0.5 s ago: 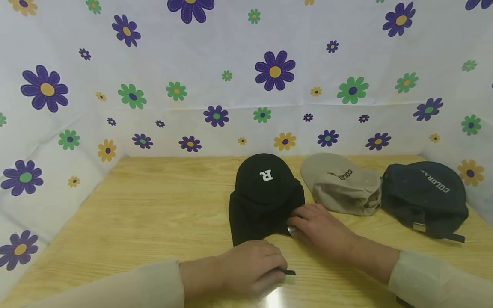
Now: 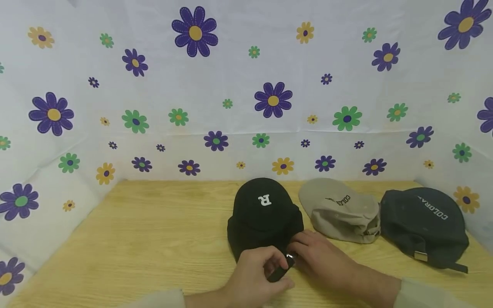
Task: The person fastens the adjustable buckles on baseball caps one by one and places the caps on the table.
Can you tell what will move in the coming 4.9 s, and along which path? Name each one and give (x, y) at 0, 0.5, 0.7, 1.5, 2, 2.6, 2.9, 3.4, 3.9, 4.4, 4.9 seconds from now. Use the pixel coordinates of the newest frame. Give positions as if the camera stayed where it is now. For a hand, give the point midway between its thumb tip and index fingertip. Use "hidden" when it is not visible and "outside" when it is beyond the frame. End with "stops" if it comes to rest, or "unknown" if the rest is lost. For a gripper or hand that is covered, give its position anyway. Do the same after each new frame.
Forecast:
left hand: (277, 267) (271, 260) (270, 256) (269, 250) (265, 254) stops

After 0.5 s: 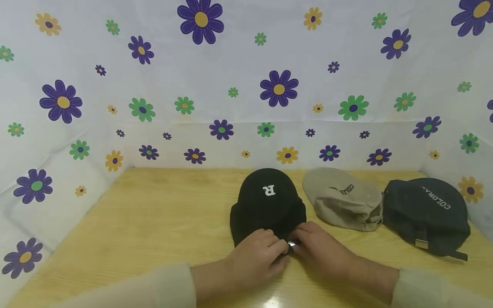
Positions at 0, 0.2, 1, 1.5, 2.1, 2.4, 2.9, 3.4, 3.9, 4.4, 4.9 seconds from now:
left hand: (275, 246) (274, 242) (273, 236) (269, 240) stops

